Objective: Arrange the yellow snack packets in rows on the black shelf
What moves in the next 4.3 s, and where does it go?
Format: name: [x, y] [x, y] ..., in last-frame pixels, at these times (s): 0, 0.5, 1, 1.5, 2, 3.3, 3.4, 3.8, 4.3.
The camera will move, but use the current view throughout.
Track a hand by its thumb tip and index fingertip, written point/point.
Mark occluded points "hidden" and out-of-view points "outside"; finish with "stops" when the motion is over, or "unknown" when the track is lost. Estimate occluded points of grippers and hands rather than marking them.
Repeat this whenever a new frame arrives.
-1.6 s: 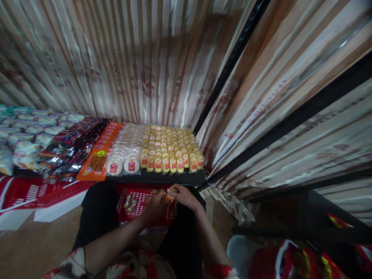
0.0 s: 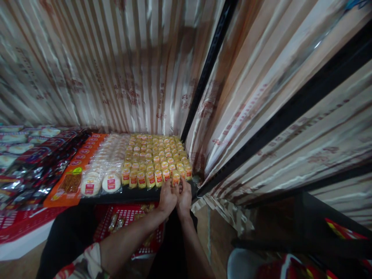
right hand: [178, 184]/[180, 176] [176, 186]/[178, 180] [176, 187]/[176, 181] [176, 187]/[174, 181] unknown

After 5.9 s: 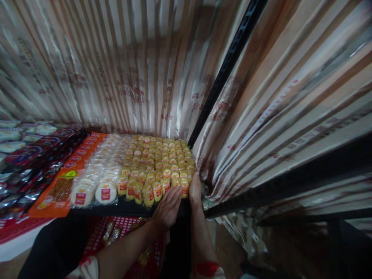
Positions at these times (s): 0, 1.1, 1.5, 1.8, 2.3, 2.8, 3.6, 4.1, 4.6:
left hand: [176, 205]/[184, 193] [170, 234]/[178, 226] [148, 238]/[158, 226] [146, 214]/[153, 203] [147, 205]/[153, 197] [151, 204]/[157, 192] [158, 195]/[161, 182] [168, 200]/[175, 188] [168, 199]/[175, 187]
right hand: [198, 171]/[193, 167] [195, 178]/[197, 173] [193, 187]/[199, 180] [190, 190]/[198, 183] [187, 190]/[197, 182] [188, 184]/[200, 178] [187, 179]/[199, 173] [186, 178]/[199, 173] [191, 179]/[201, 173]

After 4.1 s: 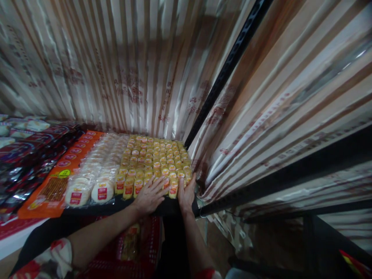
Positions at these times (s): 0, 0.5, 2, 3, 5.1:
left hand: [165, 199]/[172, 188] [165, 198]/[172, 187] [169, 204]/[175, 191] [146, 197]/[153, 185] unknown
right hand: [182, 178]/[194, 174] [188, 179]/[196, 174] [192, 179]/[196, 174] [191, 179]/[196, 174] unknown

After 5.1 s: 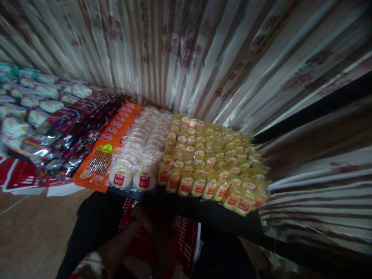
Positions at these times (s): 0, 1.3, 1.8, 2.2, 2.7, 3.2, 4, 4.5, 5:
yellow snack packet: hidden hidden hidden [168, 226] [176, 229] [177, 217] [159, 186] [159, 184] [161, 181]

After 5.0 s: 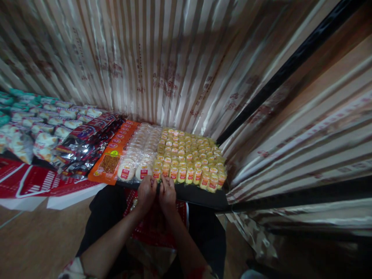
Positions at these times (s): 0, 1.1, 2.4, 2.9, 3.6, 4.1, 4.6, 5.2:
round white snack packet: hidden hidden hidden hidden [162, 211] [154, 211] [142, 198] [139, 177]
right hand: [163, 184]/[161, 175] [162, 184]/[160, 180] [166, 214]/[162, 213] [165, 214]/[161, 209] [164, 219]/[163, 217] [163, 219]/[155, 207] [151, 199]/[146, 185] [139, 197]/[137, 183]

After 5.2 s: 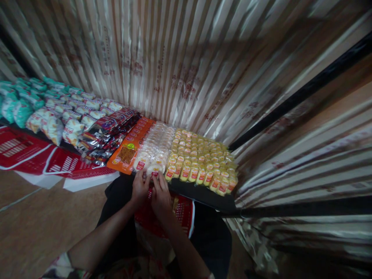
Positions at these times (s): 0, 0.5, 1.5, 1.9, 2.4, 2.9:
left hand: [150, 174]/[148, 171] [151, 176]/[148, 167] [154, 172]/[152, 160] stops
right hand: [155, 188]/[153, 176] [153, 187]/[153, 174] [155, 187]/[156, 172] [155, 186]/[157, 170] stops

